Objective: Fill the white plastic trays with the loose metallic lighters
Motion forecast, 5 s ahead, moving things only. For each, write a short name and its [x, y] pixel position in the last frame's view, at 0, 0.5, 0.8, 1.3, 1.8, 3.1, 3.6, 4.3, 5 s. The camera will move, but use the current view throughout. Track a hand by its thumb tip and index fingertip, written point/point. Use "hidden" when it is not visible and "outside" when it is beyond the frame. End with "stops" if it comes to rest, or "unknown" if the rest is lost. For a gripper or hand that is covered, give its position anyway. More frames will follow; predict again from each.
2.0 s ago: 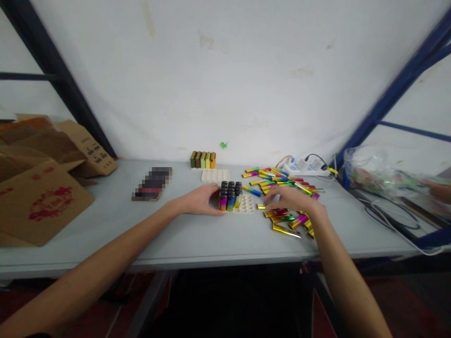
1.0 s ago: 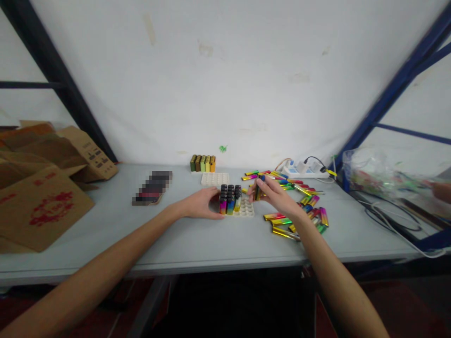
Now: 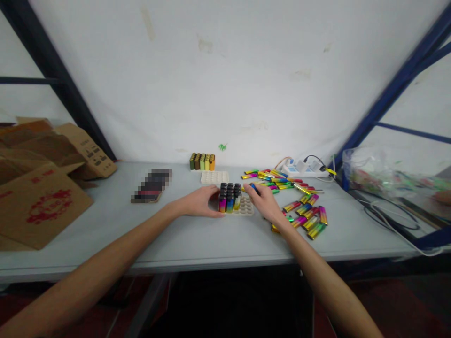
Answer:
blue and gold metallic lighter: [254, 190] [248, 200] [240, 204] [238, 205] stops
red and gold metallic lighter: hidden hidden hidden hidden hidden [271, 189] [269, 182] [260, 184] [245, 194]
right hand: [244, 185]/[254, 197] [244, 194]/[256, 204] [240, 201]/[249, 209] [236, 205]/[245, 211] [276, 201]/[276, 201] [267, 177]/[268, 185] [257, 175]/[267, 189] [250, 181]/[256, 189] [244, 189]/[250, 197]

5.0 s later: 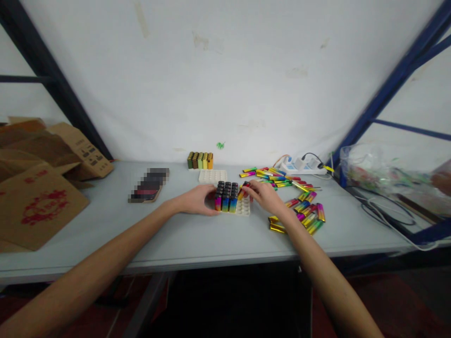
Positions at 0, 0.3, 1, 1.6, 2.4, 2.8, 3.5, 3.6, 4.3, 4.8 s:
red and gold metallic lighter: hidden hidden hidden [274, 188] [259, 189] [264, 185] [255, 191] [247, 194] [241, 195] [240, 194]
right hand: [242, 188]/[248, 195] [242, 191]/[246, 196] [280, 192]/[278, 192] [269, 185]/[268, 183] [254, 178]/[258, 191] [253, 182]/[264, 192] [248, 181]/[258, 191] [245, 187]/[256, 196] [238, 195]/[247, 198] [273, 176]/[268, 175]

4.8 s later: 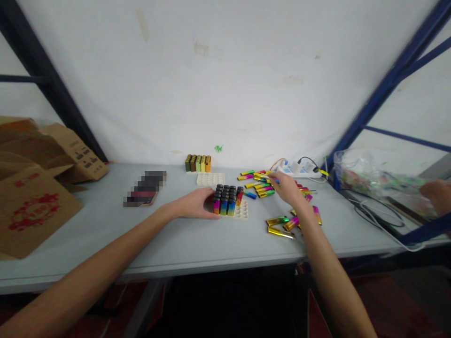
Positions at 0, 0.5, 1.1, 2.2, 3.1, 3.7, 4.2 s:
blue and gold metallic lighter: [277, 182] [275, 182] [266, 181] [252, 193] [240, 201] stops
right hand: [270, 179]/[266, 178] [274, 184]/[272, 181] [262, 179]/[268, 184] [250, 184]/[256, 199] [239, 195]/[250, 198] [248, 197]/[252, 197] unknown

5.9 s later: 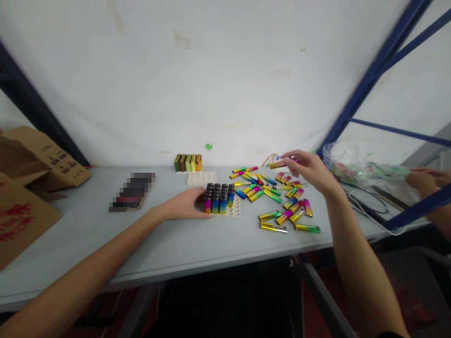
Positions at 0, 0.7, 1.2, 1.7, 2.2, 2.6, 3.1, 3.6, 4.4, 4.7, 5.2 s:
magenta and gold metallic lighter: [279, 164] [243, 179] [250, 185] [241, 194] [232, 204] stops
red and gold metallic lighter: hidden hidden hidden hidden hidden hidden [286, 179] [285, 179] [273, 167] [268, 169] [254, 174]
right hand: [284, 161]/[280, 161] [237, 179]/[241, 188] [241, 181]/[249, 193] unknown

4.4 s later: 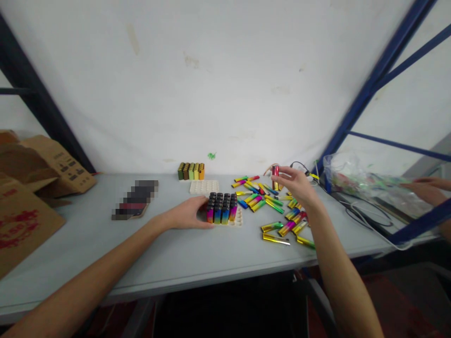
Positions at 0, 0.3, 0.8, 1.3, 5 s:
red and gold metallic lighter: [276, 177] [271, 180] [257, 184] [255, 193] [232, 216]
right hand: [272, 177]/[271, 171] [268, 179]/[265, 179] [250, 181]/[259, 196] [244, 189]/[252, 199] [265, 185]/[262, 196]

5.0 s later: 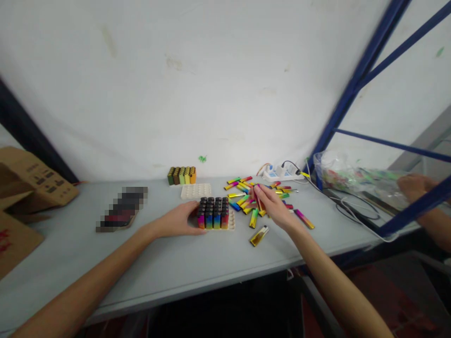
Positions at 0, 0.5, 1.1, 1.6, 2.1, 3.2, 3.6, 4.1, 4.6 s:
magenta and gold metallic lighter: [258, 196] [251, 196] [239, 196] [232, 206] stops
green and gold metallic lighter: hidden hidden hidden hidden hidden [264, 196] [263, 188] [246, 197] [248, 199]
right hand: [254, 188]/[253, 199] [240, 191]/[247, 205] [234, 193]/[235, 200] [229, 201]/[238, 209] [230, 210]/[233, 212] [265, 199]/[264, 198] [261, 187]/[263, 188] [243, 194]/[247, 196] [244, 187]/[249, 204]

